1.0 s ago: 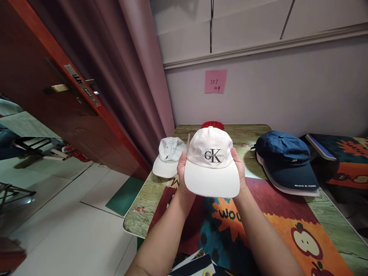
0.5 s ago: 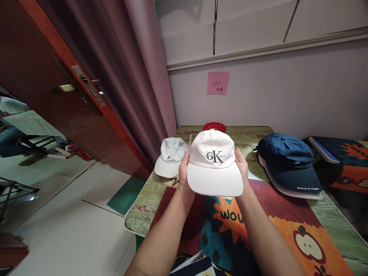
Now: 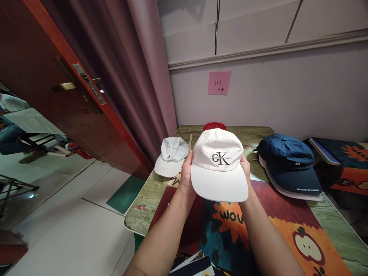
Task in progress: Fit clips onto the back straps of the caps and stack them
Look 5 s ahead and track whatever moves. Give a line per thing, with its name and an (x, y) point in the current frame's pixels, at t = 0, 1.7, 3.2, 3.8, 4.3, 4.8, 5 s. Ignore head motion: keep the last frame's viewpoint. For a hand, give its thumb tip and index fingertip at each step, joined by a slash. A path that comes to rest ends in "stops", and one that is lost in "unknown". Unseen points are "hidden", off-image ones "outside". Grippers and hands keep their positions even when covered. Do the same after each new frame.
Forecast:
white cap with GK logo: (219, 163) (206, 162) (290, 154) (288, 154) stops
left hand: (194, 150)/(208, 146) (183, 144)/(198, 140) (211, 183)/(212, 187) (210, 185)/(213, 189) (210, 187)/(212, 188) (179, 152)/(175, 150) (178, 153)/(175, 151)
right hand: (233, 147)/(223, 141) (229, 159)/(215, 158) (307, 177)/(314, 177) (283, 166)/(318, 166) (272, 172)/(322, 162) (209, 166)/(209, 166) (206, 169)/(206, 169)

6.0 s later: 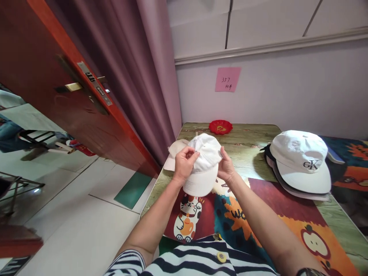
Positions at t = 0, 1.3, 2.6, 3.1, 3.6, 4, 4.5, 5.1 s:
white cap with small polo logo: (203, 163) (220, 152) (225, 164) (225, 164) (220, 167) stops
left hand: (200, 153)/(196, 154) (202, 135)/(205, 134) (214, 163)/(216, 157) stops
right hand: (220, 146)/(204, 150) (242, 142)/(240, 140) (234, 151)/(233, 158) (234, 152)/(234, 153) (221, 158)/(222, 162) (223, 158)/(224, 165) (223, 160)/(223, 164) (220, 160)/(220, 163)

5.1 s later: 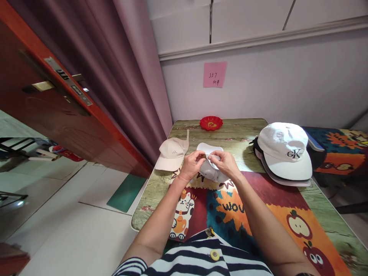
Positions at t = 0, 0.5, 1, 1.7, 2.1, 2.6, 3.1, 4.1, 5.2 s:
right hand: (209, 157)/(209, 159) (210, 156)/(210, 160) (209, 158)/(209, 161) (211, 158)/(211, 162) (214, 158)/(214, 161) (219, 152)/(216, 158) (212, 158)/(214, 160) (212, 157)/(213, 161) (208, 161)/(210, 163)

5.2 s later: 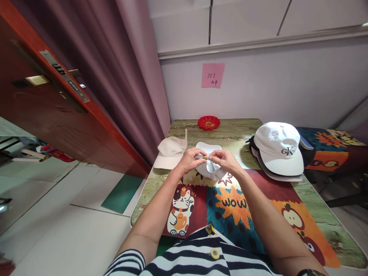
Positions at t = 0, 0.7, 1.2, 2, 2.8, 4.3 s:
left hand: (206, 160)/(207, 157) (205, 158)/(206, 159) (206, 158)/(206, 159) (208, 159)/(208, 156) (208, 161)/(206, 161) (194, 170)/(200, 160)
right hand: (209, 158)/(210, 161) (213, 160)/(215, 164) (213, 157)/(215, 161) (211, 157)/(211, 160) (223, 155)/(220, 163) (234, 168)/(224, 155)

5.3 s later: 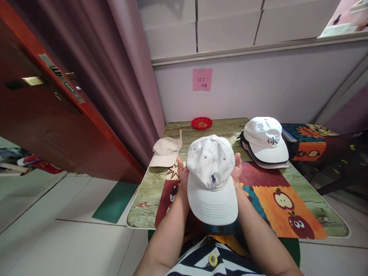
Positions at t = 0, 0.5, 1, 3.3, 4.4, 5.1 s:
white cap with small polo logo: (211, 176) (200, 164) (219, 145) (267, 136) stops
beige cap: (165, 152) (165, 152) (165, 152) (165, 152) (167, 150) (208, 158)
left hand: (179, 156)/(203, 152) (175, 151)/(189, 143) (201, 165)/(208, 162) (213, 184)/(217, 183) (163, 158)/(162, 155) (199, 180)/(199, 168)
right hand: (238, 153)/(216, 149) (226, 163)/(213, 163) (239, 142)/(239, 137) (259, 149)/(285, 141) (209, 153)/(207, 154) (224, 149)/(219, 147)

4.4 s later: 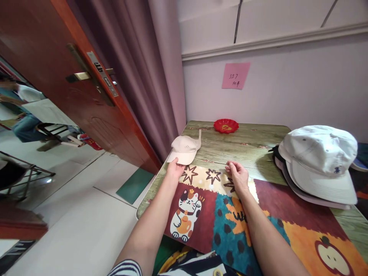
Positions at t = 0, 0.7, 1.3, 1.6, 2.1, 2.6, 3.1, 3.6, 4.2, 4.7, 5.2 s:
beige cap: (183, 150) (230, 171) (230, 172) (236, 157) (228, 175) (228, 172) (238, 168) (241, 174) (246, 173) (241, 171) (238, 173)
left hand: (179, 157)/(178, 154) (214, 195)/(215, 178) (218, 150)/(220, 152) (213, 149)/(217, 148) (214, 162)/(212, 164) (216, 168)/(212, 168) (219, 155)/(220, 154) (224, 160)/(226, 155) (225, 164)/(231, 156) (230, 161)/(228, 154) (226, 160)/(224, 154)
right hand: (230, 163)/(227, 163) (250, 163)/(243, 159) (255, 162)/(248, 157) (253, 167)/(255, 156) (247, 167)/(245, 161) (249, 155)/(249, 154) (253, 156)/(250, 155) (243, 168)/(254, 178) (267, 144)/(259, 148) (240, 157)/(240, 165) (236, 155)/(236, 163)

